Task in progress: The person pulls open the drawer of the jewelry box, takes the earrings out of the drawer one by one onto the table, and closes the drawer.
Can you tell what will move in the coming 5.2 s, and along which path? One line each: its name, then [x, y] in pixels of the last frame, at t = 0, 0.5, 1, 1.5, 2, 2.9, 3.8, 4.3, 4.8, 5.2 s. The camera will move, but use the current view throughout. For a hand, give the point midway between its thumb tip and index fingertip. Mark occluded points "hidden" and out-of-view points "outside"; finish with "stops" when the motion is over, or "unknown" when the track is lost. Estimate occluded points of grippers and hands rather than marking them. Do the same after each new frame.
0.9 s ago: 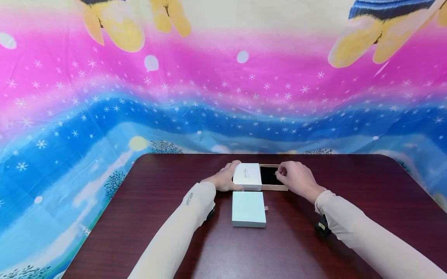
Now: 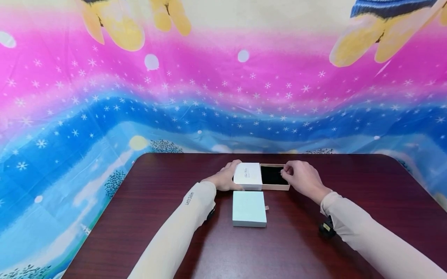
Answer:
small pearl stud earring: [281, 170] [284, 170] [287, 167] [290, 166] [294, 165] [299, 167] [302, 170] stops
right hand: [286, 173] [288, 172] [291, 169] [295, 168] [299, 167] [306, 169] [308, 172] stops

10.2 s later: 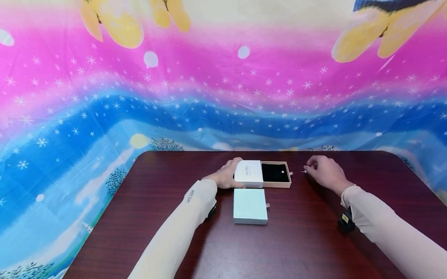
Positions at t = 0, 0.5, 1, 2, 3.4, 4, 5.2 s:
right hand: [310, 167] [304, 167] [299, 169] [292, 173] [289, 174] stops

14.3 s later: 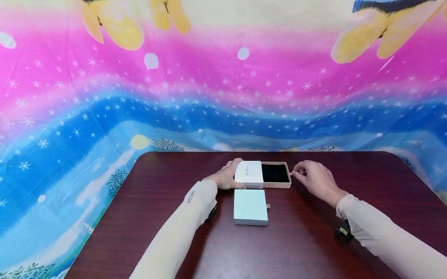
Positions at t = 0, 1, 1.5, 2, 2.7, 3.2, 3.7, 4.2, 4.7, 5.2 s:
small pearl stud earring: [293, 173] [296, 174] [299, 173] [302, 173] stops
right hand: [297, 173] [300, 175] [303, 175] [307, 174] stops

